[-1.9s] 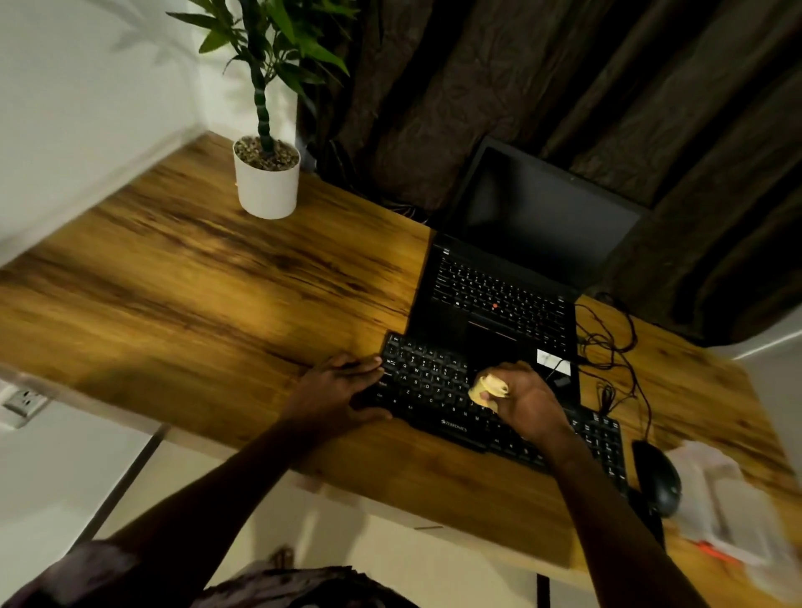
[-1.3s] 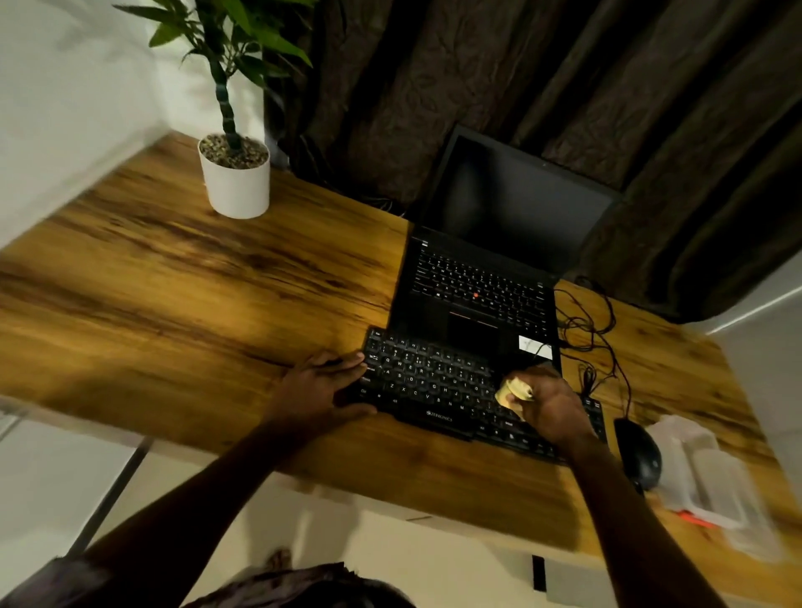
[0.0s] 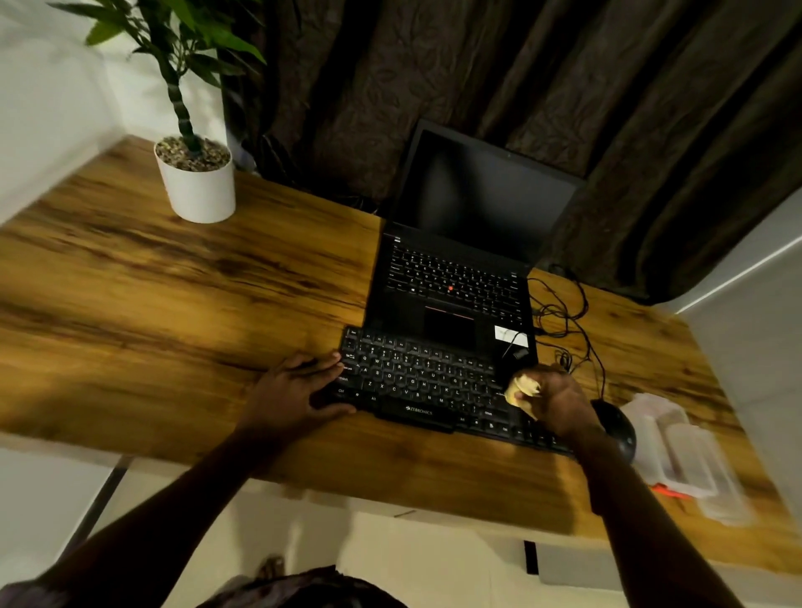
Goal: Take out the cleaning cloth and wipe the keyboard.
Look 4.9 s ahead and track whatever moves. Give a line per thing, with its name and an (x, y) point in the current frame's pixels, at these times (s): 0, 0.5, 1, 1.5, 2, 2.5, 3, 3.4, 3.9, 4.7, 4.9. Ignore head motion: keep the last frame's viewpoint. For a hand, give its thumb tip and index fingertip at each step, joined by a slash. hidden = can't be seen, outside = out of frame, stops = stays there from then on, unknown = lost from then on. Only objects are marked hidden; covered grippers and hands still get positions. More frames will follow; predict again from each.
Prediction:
yellow cleaning cloth: (521, 391) (516, 397) (485, 392) (453, 383) (413, 375) (383, 365) (369, 359) (380, 367) (381, 372) (397, 380) (426, 386)
right hand: (514, 400)/(515, 380) (513, 409)/(510, 386) (486, 404)/(471, 382) (450, 391)/(437, 373) (417, 383)/(401, 362) (386, 375)/(372, 353) (364, 366)/(362, 343) (376, 377)/(373, 355) (377, 382)/(370, 359) (403, 391)/(382, 368) (427, 393)/(413, 374)

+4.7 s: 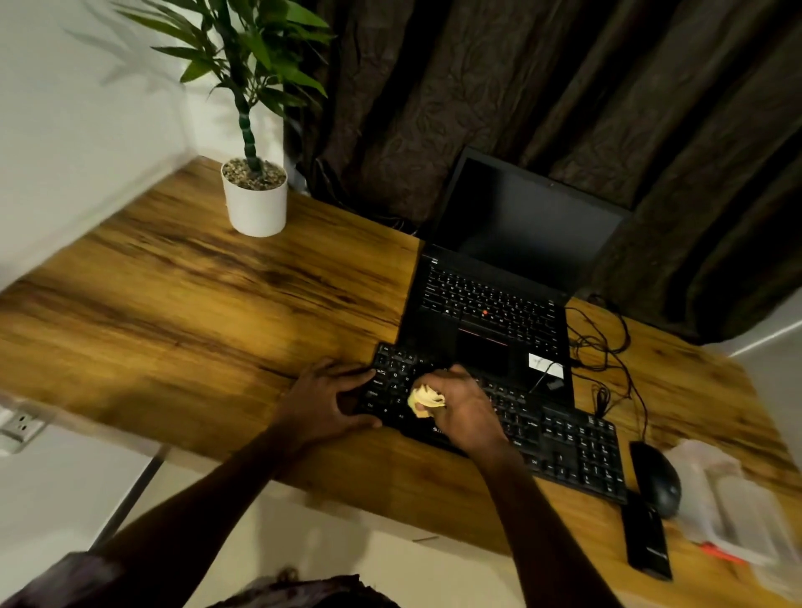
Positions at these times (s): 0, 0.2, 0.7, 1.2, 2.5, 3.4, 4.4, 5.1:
yellow cleaning cloth: (426, 400) (455, 409) (475, 417) (486, 418) (506, 433) (503, 465) (463, 457) (455, 459)
right hand: (431, 411)/(412, 387) (456, 416)/(443, 396) (472, 426)/(462, 402) (482, 430)/(472, 405) (503, 447)/(494, 421) (488, 510)/(503, 465) (450, 500)/(468, 448) (443, 493)/(464, 447)

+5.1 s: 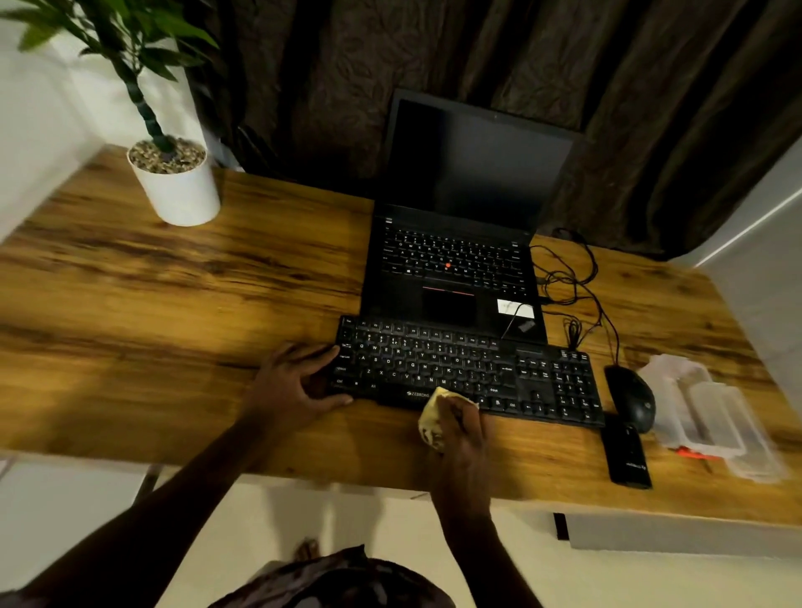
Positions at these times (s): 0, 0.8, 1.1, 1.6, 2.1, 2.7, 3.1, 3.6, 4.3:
yellow cleaning cloth: (435, 416) (352, 402) (349, 408) (446, 419) (501, 428) (556, 435) (548, 431) (558, 430) (569, 427)
left hand: (350, 400)/(334, 342) (345, 394)/(333, 344) (344, 396)/(334, 346) (351, 397)/(335, 341) (475, 438)/(456, 391) stops
right hand: (429, 451)/(442, 403) (352, 437)/(361, 386) (352, 426)/(352, 391) (452, 460)/(454, 407) (500, 464)/(505, 418) (557, 456)/(568, 423) (547, 461)/(558, 422) (560, 457)/(570, 421) (570, 451)/(585, 419)

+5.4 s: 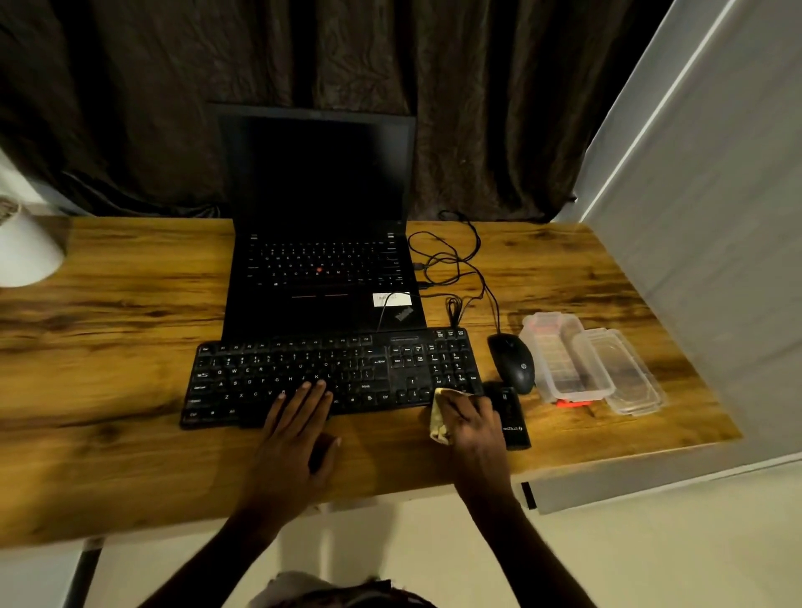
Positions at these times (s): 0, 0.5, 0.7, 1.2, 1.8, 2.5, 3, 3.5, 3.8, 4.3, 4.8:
yellow cleaning cloth: (440, 414) (427, 415) (421, 411) (391, 412) (405, 405) (456, 393) (466, 393) (453, 397) (462, 394) (465, 387) (463, 383)
right hand: (448, 439)/(451, 399) (435, 437)/(439, 399) (420, 438)/(431, 398) (401, 435)/(404, 396) (413, 442)/(408, 395) (463, 420)/(462, 382) (465, 416)/(471, 384) (458, 423)/(458, 386) (464, 424)/(469, 384) (476, 417)/(471, 378) (471, 413)/(465, 375)

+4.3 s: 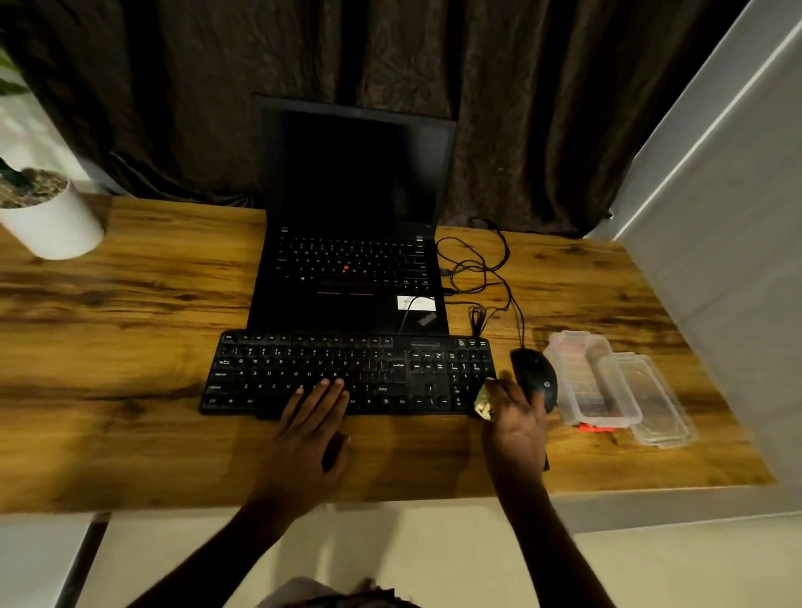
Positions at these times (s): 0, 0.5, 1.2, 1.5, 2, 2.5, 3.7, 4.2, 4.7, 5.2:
yellow cleaning cloth: (484, 400) (482, 395) (440, 397) (446, 399) (460, 398) (463, 398) (459, 396) (463, 390) (473, 385) (462, 385)
right hand: (493, 431)/(491, 392) (488, 427)/(485, 387) (442, 432)/(447, 392) (452, 430)/(452, 393) (468, 428)/(464, 389) (478, 427)/(472, 386) (467, 421)/(469, 388) (474, 421)/(472, 382) (494, 403)/(485, 375) (478, 410)/(475, 380)

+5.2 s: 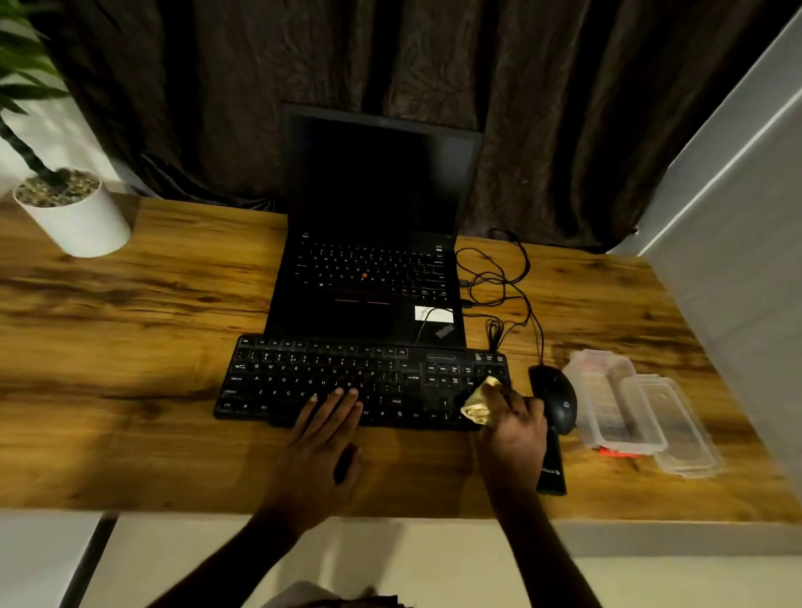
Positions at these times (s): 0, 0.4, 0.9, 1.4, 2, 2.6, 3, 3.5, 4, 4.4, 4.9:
yellow cleaning cloth: (479, 401) (458, 399) (447, 398) (437, 398) (421, 398) (436, 393) (431, 389) (434, 386) (446, 384) (439, 387) (462, 389)
right hand: (494, 428)/(491, 396) (471, 425)/(468, 391) (458, 427)/(453, 389) (449, 424)/(442, 389) (429, 445)/(421, 400) (452, 430)/(441, 382) (450, 414)/(431, 368) (449, 436)/(438, 387) (457, 439)/(449, 386) (451, 432)/(441, 387) (479, 423)/(462, 382)

